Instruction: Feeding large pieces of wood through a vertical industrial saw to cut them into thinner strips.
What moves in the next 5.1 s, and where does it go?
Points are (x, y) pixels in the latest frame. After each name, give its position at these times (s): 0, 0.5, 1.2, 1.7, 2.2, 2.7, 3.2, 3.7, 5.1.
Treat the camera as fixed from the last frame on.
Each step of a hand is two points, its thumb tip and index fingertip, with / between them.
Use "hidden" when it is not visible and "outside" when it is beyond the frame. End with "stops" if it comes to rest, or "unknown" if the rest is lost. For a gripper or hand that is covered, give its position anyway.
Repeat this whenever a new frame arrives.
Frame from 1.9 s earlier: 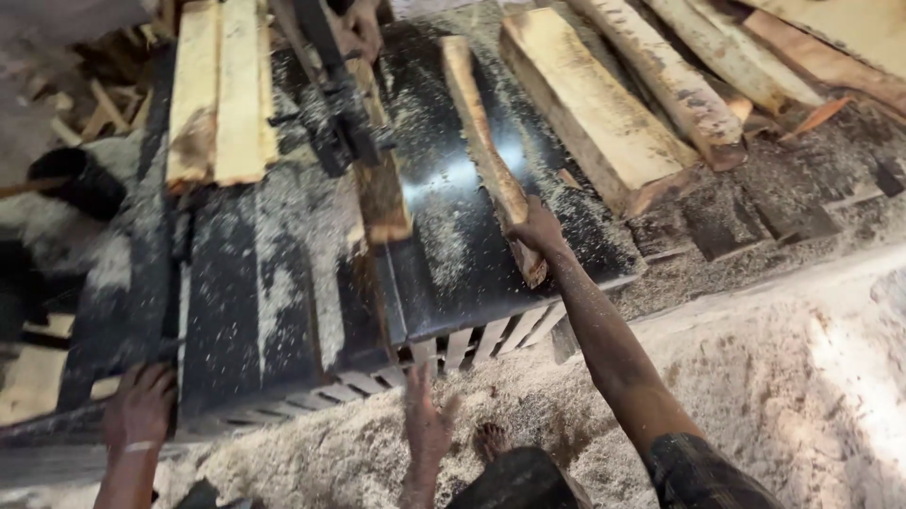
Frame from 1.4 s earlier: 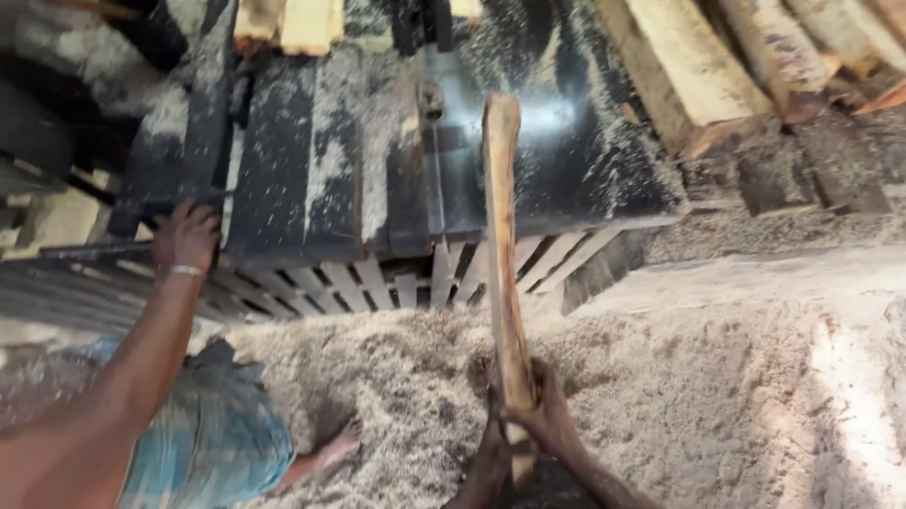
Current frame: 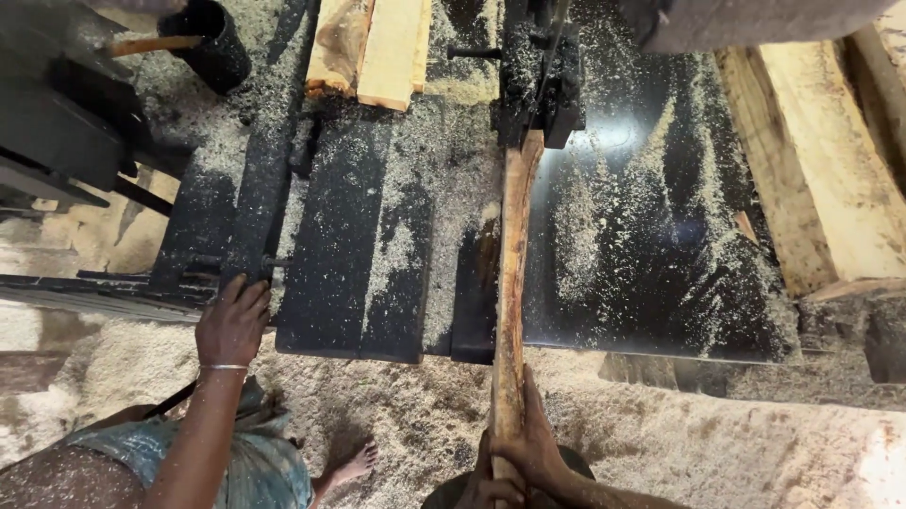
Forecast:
narrow wood strip: (510, 297) (503, 245) (516, 235) (521, 191) (522, 172) hidden hidden hidden hidden
left hand: (224, 311)/(233, 274) (219, 319)/(240, 280) (235, 317)/(237, 281) (517, 300)/(492, 259) (353, 311)/(347, 278) outside outside outside (246, 318)/(250, 291)
right hand: (488, 446)/(533, 365) (481, 366)/(526, 300) (506, 388)/(538, 343) (511, 277)/(544, 245) (521, 328)/(530, 283) (590, 363)/(580, 357) (521, 302)/(514, 282) (505, 302)/(493, 279) (705, 436)/(717, 396)

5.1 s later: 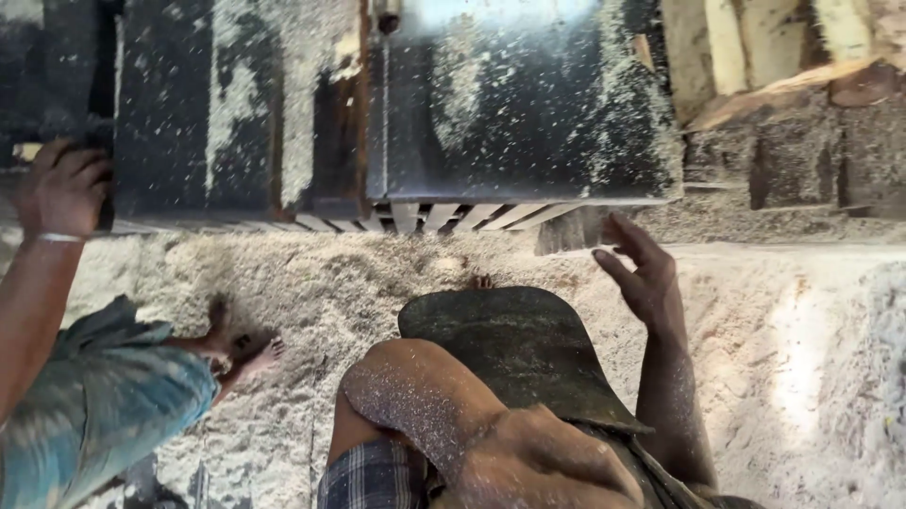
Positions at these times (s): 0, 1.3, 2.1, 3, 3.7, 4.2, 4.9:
long log with dark bark tip: hidden (526, 131) (567, 157) (485, 188) (436, 263) (399, 220) (405, 200)
left hand: (88, 169)/(94, 142) (422, 327)/(410, 288) (545, 335)/(543, 266) (450, 315)/(451, 283) (93, 162)/(67, 116) (59, 177)/(58, 126) (308, 312)/(345, 283)
right hand: (600, 255)/(615, 215) (485, 298)/(549, 233) (553, 318)/(524, 298) (500, 302)/(515, 272) (431, 406)/(466, 340) (395, 345)/(437, 287) (405, 315)/(442, 277)

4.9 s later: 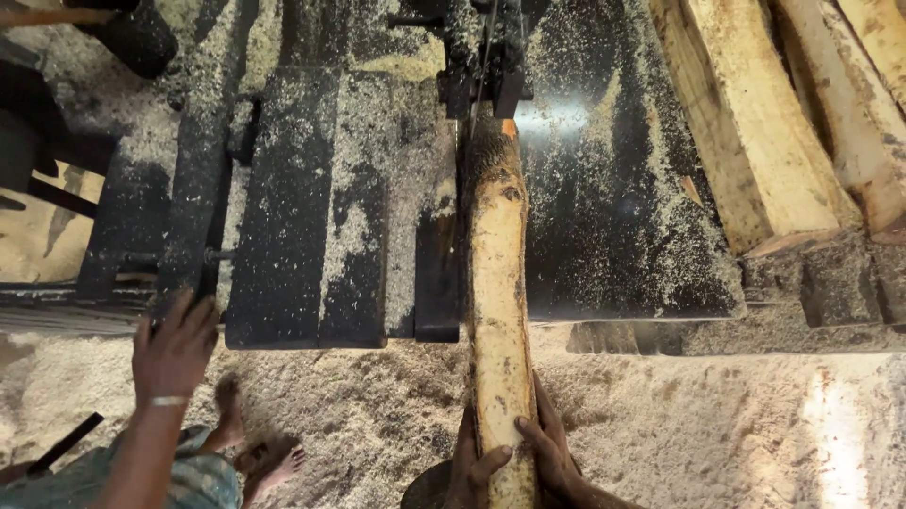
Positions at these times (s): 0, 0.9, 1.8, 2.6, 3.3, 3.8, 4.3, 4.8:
long log with dark bark tip: (498, 304) (509, 269) (516, 249) (509, 261) (507, 225) (514, 146) (507, 118) (508, 38)
left hand: (415, 419)/(440, 384) (504, 382)/(477, 343) (499, 312)/(473, 280) (492, 271)/(482, 252) (491, 237)/(471, 221) (481, 244)/(466, 227) (456, 285)/(435, 265) (448, 286)/(430, 263)
right hand: (517, 424)/(533, 375) (521, 368)/(532, 333) (521, 303)/(532, 273) (517, 263)/(519, 249) (522, 207)/(518, 212) (521, 168)/(522, 156) (523, 150)/(524, 137) (515, 137)/(516, 118)

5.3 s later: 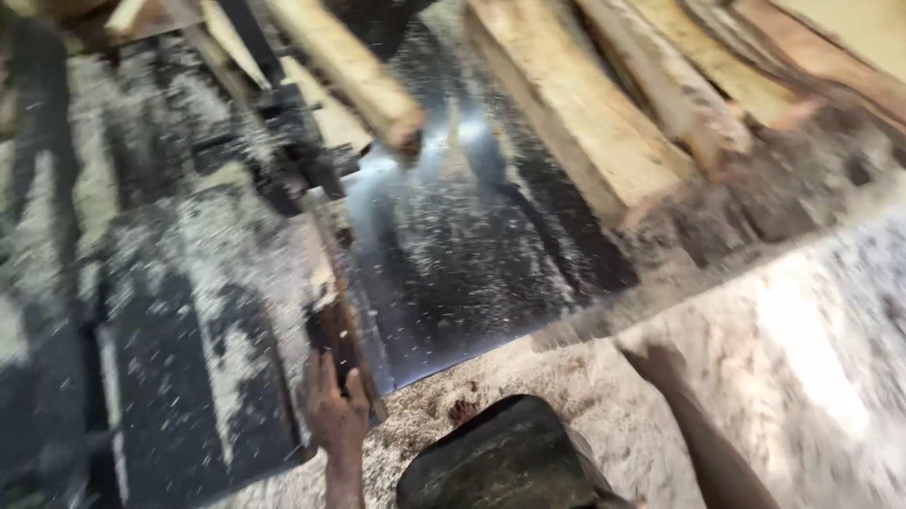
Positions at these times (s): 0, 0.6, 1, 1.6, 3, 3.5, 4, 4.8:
long log with dark bark tip: (347, 71) (467, 212) (445, 449) (402, 460) (351, 319) (332, 291) (327, 285) (493, 160)
left hand: (351, 370)/(327, 357) (408, 407)/(362, 383) outside outside (394, 418)/(367, 382) (373, 382)/(345, 351) (387, 456)/(381, 420) (331, 344)/(309, 333)
right hand: (612, 335)/(648, 310) (463, 274)/(482, 209) outside/(487, 437) outside/(458, 443) (364, 398)/(397, 310) (337, 355)/(365, 280) (405, 395)/(414, 356) (510, 151)/(557, 97)

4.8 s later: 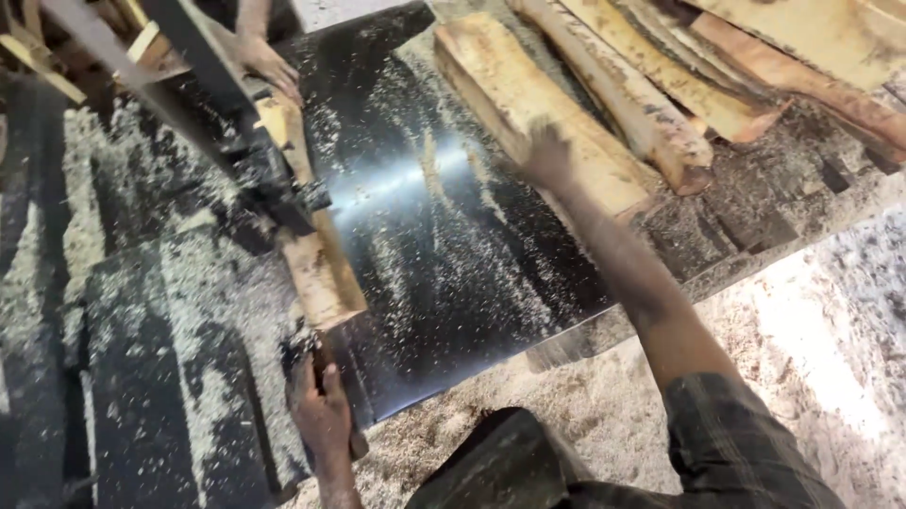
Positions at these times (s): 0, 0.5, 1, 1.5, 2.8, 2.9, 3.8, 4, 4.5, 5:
wide thick wood block: (545, 120) (543, 145) (533, 274) outside (360, 385) (352, 380) (294, 275) (295, 260) (295, 245) (288, 195)
left hand: (329, 366)/(308, 358) (341, 352)/(311, 345) (491, 366)/(472, 328) outside outside/(416, 486) outside/(421, 486) (375, 348)/(381, 360) (429, 331)/(388, 314) (418, 266)/(382, 266) (384, 238)/(378, 234)
right hand: (486, 169)/(525, 117) (541, 158)/(599, 139) (521, 359)/(575, 310) outside/(575, 484) (479, 467)/(500, 379) (474, 454)/(492, 367) (404, 297)/(417, 240) (388, 269)/(405, 216) (366, 236)/(381, 194) (417, 212)/(423, 182)

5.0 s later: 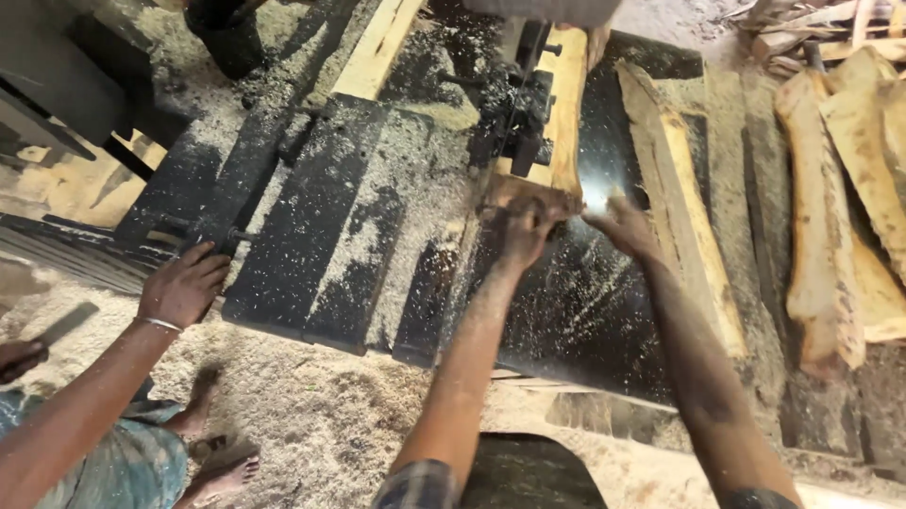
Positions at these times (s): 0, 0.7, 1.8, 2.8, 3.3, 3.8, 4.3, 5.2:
long log with dark bark tip: (682, 212) (574, 391) (455, 323) (474, 233) (498, 198) (528, 209) (581, 282) (581, 282)
wide thick wood block: (549, 127) (617, 190) (617, 190) (617, 190) (617, 190) (662, 243) (636, 464) (468, 425)
left hand: (556, 212)/(546, 206) (168, 226)/(200, 202) (182, 271)/(214, 242) (180, 283)/(206, 255) (189, 270)/(211, 237) (468, 299)/(470, 258) (509, 447)/(495, 398) outside/(433, 447)
right hand: (592, 211)/(612, 191) (495, 457)/(555, 417) (412, 497)/(480, 419) (446, 334)/(489, 296) (465, 259)/(509, 228) (637, 264)/(660, 288) (549, 428)/(598, 402) (484, 490)/(533, 443)

